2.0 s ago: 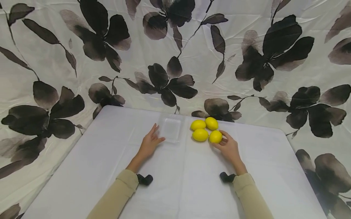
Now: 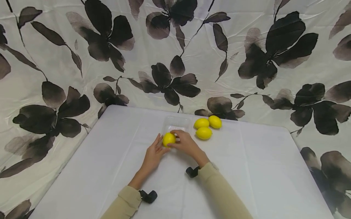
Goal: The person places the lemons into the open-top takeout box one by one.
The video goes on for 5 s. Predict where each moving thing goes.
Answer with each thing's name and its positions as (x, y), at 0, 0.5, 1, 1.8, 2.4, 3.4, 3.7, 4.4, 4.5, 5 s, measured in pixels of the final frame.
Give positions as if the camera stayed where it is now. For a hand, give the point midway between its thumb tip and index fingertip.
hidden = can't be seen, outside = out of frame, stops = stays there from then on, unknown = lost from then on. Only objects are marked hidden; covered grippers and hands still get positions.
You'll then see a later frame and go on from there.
yellow lemon: (169, 140) (173, 139) (175, 143) stops
yellow lemon: (204, 133) (204, 133) (204, 133) (204, 133) (204, 135) (187, 125) (177, 127) (176, 129) stops
right hand: (164, 138) (170, 133) (189, 128) (202, 132) (201, 133) (185, 124) (175, 125) (174, 127) (176, 125) (190, 120)

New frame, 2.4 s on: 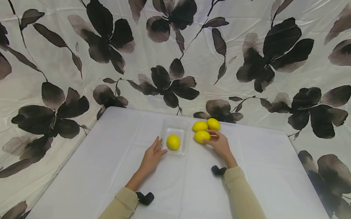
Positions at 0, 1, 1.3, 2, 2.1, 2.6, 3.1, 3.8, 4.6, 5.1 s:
yellow lemon: (202, 137) (186, 127) (176, 128) (174, 131) stops
yellow lemon: (200, 127) (200, 127) (200, 127) (200, 127) (200, 127) (200, 127) (200, 127) (197, 127) (198, 124) (188, 125)
right hand: (200, 135) (184, 126) (174, 127) (172, 129) (175, 127) (189, 122) (197, 125) (192, 126) (194, 124) (184, 124)

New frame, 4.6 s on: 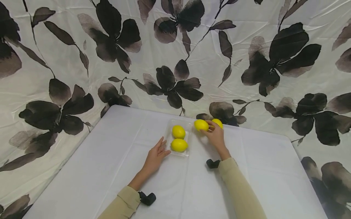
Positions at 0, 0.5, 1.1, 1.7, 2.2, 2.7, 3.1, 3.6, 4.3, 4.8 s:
yellow lemon: (201, 125) (191, 126) (186, 128) stops
yellow lemon: (217, 125) (217, 125) (217, 125) (217, 125) (217, 125) (216, 125) (215, 125) (213, 124) (194, 128) (186, 133)
right hand: (197, 125) (187, 125) (183, 127) (193, 124) (208, 123) (212, 125) (210, 124) (208, 123) (190, 126) (181, 131)

